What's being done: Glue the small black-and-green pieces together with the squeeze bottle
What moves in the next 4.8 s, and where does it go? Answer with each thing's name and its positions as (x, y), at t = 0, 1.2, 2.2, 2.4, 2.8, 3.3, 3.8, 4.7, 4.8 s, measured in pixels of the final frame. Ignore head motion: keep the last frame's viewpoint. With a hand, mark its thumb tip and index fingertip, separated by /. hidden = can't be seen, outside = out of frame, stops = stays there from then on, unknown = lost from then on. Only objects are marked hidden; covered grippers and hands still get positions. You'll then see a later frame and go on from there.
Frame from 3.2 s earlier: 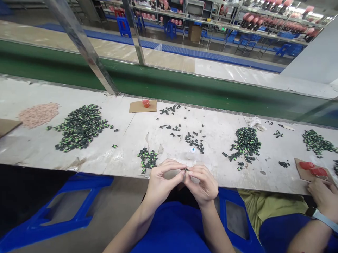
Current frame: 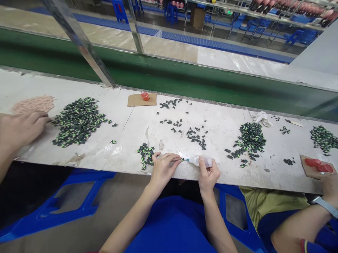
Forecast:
clear squeeze bottle with blue tip: (202, 161) (194, 152) (194, 152) (194, 152) (194, 152) (194, 152) (194, 152) (203, 154) (206, 156)
black-and-green piece: (182, 160) (181, 162) (189, 165) (189, 166) (190, 169) (189, 172) (200, 164) hidden hidden
small black piece: hidden (203, 150) (191, 165) (191, 166) (192, 169) (191, 172) (202, 164) hidden hidden
left hand: (180, 159)/(181, 160) (179, 163)/(182, 163) (186, 167)/(191, 165) (186, 167)/(193, 165) (188, 171)/(193, 168) (188, 172)/(191, 171) (180, 168)/(185, 155) (163, 148)/(166, 152) (175, 154)/(177, 158)
right hand: (201, 157)/(202, 166) (205, 150)/(204, 152) (192, 167)/(191, 166) (192, 168)/(190, 167) (192, 172)/(189, 173) (190, 174)/(195, 173) (204, 166)/(204, 163) (201, 159)/(206, 156) (207, 158)/(207, 154)

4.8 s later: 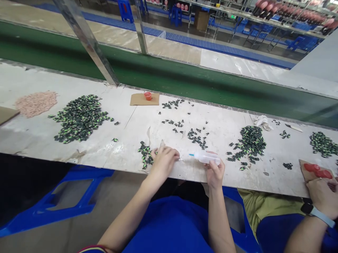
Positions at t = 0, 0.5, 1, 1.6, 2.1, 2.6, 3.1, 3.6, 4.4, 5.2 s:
clear squeeze bottle with blue tip: (207, 157) (205, 160) (203, 161) (202, 161) (212, 160) (195, 157) stops
black-and-green piece: hidden (182, 162) (182, 161) (183, 161) (182, 161) (183, 162) (181, 162) (189, 164) (191, 169) (192, 175)
small black piece: hidden hidden hidden hidden hidden hidden (205, 145) (203, 161) (193, 169) (193, 175)
left hand: (176, 154)/(177, 158) (181, 162)/(184, 160) (181, 163)/(183, 161) (181, 162)/(183, 161) (181, 162)/(182, 161) (180, 161)/(183, 162) (178, 162)/(181, 163) (186, 164)/(189, 163) (190, 171)/(193, 169) (190, 174)/(194, 174)
right hand: (208, 159)/(208, 156) (203, 156)/(205, 161) (200, 156)/(204, 163) (200, 156)/(205, 164) (209, 156)/(213, 161) (192, 163)/(199, 151) (206, 148)/(203, 147) (205, 161)/(204, 161) (194, 170)/(194, 171) (193, 177)/(197, 177)

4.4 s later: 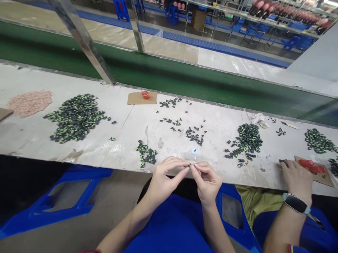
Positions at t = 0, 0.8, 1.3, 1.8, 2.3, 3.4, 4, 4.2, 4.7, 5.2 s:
clear squeeze bottle with blue tip: (193, 153) (193, 153) (193, 153) (193, 155) (204, 160) (196, 159) (195, 158) (204, 156) (196, 146) (194, 144)
left hand: (188, 168)/(191, 166) (188, 171)/(192, 170) (160, 157)/(164, 155) (161, 149)/(164, 152) (176, 157)/(177, 153) (176, 156)/(177, 154) (176, 156)/(178, 154) (176, 157)/(177, 154) (175, 157)/(178, 156) (171, 153)/(175, 153)
right hand: (191, 167)/(192, 168) (191, 173)/(195, 173) (226, 157)/(231, 154) (188, 158)/(193, 153) (200, 157)/(201, 161) (192, 155)/(196, 166) (192, 155)/(195, 162) (200, 154)/(203, 156) (189, 148)/(196, 144) (206, 143)/(200, 140)

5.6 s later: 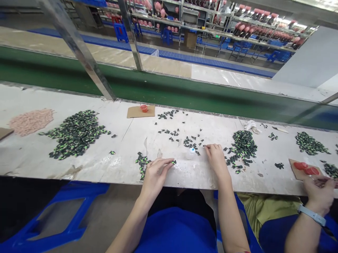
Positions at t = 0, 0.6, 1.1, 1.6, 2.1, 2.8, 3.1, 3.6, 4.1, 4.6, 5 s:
clear squeeze bottle with blue tip: (191, 153) (191, 153) (191, 153) (191, 153) (191, 153) (191, 153) (191, 153) (191, 153) (191, 153) (196, 154) (209, 159)
black-and-green piece: (174, 162) (186, 167) (191, 171) (191, 173) (189, 172) (187, 174) (184, 175) (186, 177) hidden hidden hidden
small black piece: (204, 146) (203, 166) (192, 169) (193, 172) (190, 172) (188, 174) (185, 175) (187, 177) hidden hidden hidden
left hand: (171, 163)/(175, 162) (184, 170)/(186, 167) (187, 174)/(190, 171) (189, 175)/(191, 172) (186, 174)/(189, 172) (179, 170)/(187, 174) (177, 169)/(184, 173) (180, 175)/(189, 176) (149, 161)/(156, 161) (147, 160)/(154, 161) (156, 156)/(163, 156)
right hand: (205, 147)/(202, 149) (205, 165)/(201, 164) (194, 169)/(190, 169) (194, 174)/(191, 172) (191, 175)/(188, 170) (187, 176)/(187, 166) (183, 176)/(186, 167) (186, 179)/(185, 170) (213, 160)/(220, 155) (189, 159)/(194, 155) (213, 160)/(209, 162)

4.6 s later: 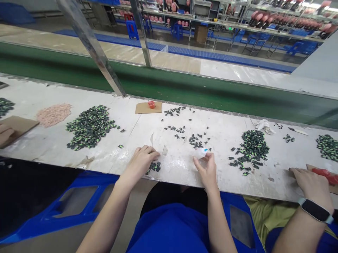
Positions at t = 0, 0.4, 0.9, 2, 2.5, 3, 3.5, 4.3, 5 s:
clear squeeze bottle with blue tip: (201, 153) (215, 159) (210, 163) (198, 169) (199, 169) (198, 162) stops
black-and-green piece: hidden hidden (179, 165) (181, 165) (182, 165) (181, 164) (182, 165) (182, 166) (191, 172)
small black piece: hidden hidden hidden hidden hidden hidden hidden (220, 151) (194, 172)
left hand: (152, 156)/(160, 157) (161, 153)/(168, 154) (178, 164)/(182, 162) (181, 163)/(181, 165) (181, 163)/(181, 165) (181, 164)/(183, 162) (179, 165)/(182, 165) (178, 166)/(183, 165) (187, 172)/(194, 172)
right hand: (194, 157)/(200, 154) (219, 161)/(215, 162) (212, 162)/(208, 159) (198, 166)/(199, 179) (198, 165)/(200, 179) (194, 165)/(202, 161) (195, 171)/(204, 155) (220, 153)/(218, 153) (195, 175)/(192, 173)

